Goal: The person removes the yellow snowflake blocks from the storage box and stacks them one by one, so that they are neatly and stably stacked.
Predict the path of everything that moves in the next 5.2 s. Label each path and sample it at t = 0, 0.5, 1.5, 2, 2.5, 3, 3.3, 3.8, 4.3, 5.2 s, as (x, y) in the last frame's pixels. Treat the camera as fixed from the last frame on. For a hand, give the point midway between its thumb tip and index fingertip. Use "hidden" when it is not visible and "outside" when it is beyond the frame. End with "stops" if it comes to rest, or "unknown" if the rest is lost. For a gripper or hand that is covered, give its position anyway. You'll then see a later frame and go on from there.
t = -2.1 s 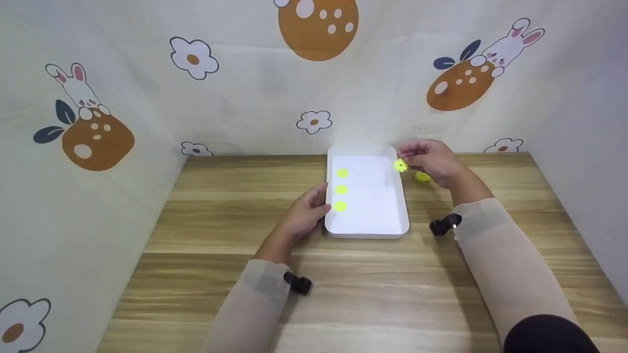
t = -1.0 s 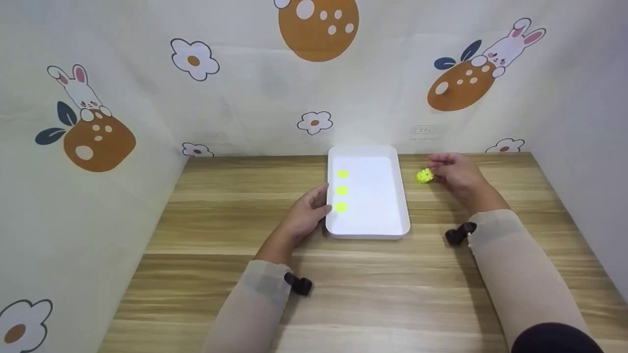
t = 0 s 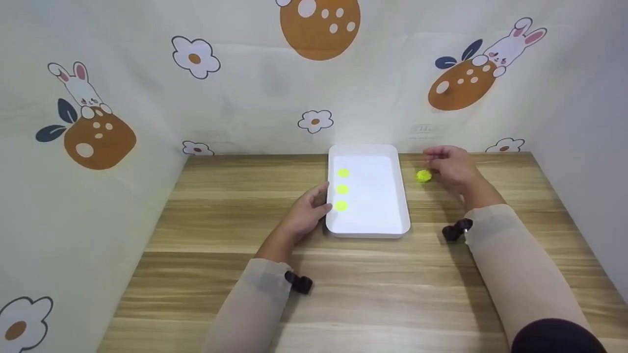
right hand: (421, 161) (386, 151) (343, 155) (339, 165) (340, 173) (340, 176) (340, 175) (339, 175) (337, 177) (342, 165)

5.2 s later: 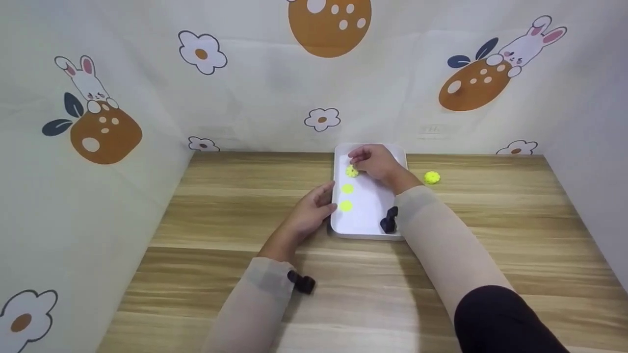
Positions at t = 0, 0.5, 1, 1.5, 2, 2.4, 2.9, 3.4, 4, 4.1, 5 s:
yellow snowflake block: (352, 171) (355, 153) (380, 149) (413, 155) (433, 162) (436, 169) (436, 174) stops
right hand: (348, 165) (354, 146) (379, 142) (412, 148) (435, 157) (437, 163) (438, 169) (437, 171) (437, 168) (435, 165) (368, 152)

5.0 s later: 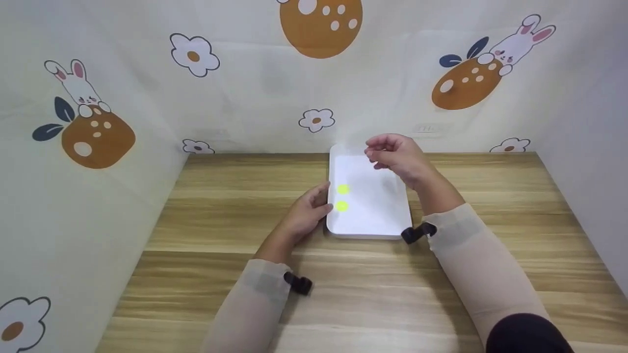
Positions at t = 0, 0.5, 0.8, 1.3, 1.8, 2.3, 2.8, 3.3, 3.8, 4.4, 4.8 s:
yellow snowflake block: (342, 189) (342, 189) (342, 189) (342, 189) (342, 189) (344, 189) (345, 186) (347, 183) (343, 176) (355, 161) (381, 158)
right hand: (362, 152) (338, 160) (337, 170) (339, 181) (341, 189) (341, 191) (342, 186) (341, 177) (340, 169) (353, 153) (380, 151)

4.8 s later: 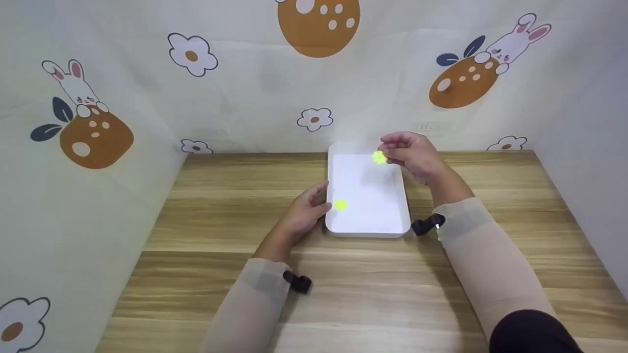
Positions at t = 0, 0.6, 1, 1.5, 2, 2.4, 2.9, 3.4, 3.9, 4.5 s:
yellow snowflake block: (379, 157) (418, 161) (427, 166) (428, 171) stops
right hand: (378, 150) (419, 155) (429, 161) (430, 166) (429, 168) (430, 168) (431, 168) (415, 160) (371, 160) (338, 168)

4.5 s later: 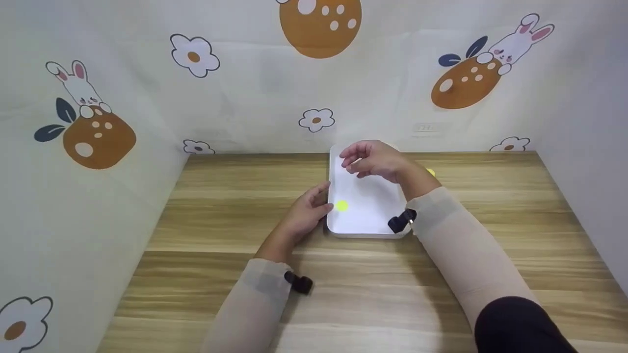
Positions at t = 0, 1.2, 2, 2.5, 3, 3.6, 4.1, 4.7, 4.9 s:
yellow snowflake block: (341, 206) (341, 206) (343, 205) (342, 200) (344, 198) (342, 191) (351, 157) (384, 148) (400, 150)
right hand: (340, 168) (341, 206) (341, 206) (341, 203) (342, 201) (339, 187) (348, 155) (384, 144) (400, 147)

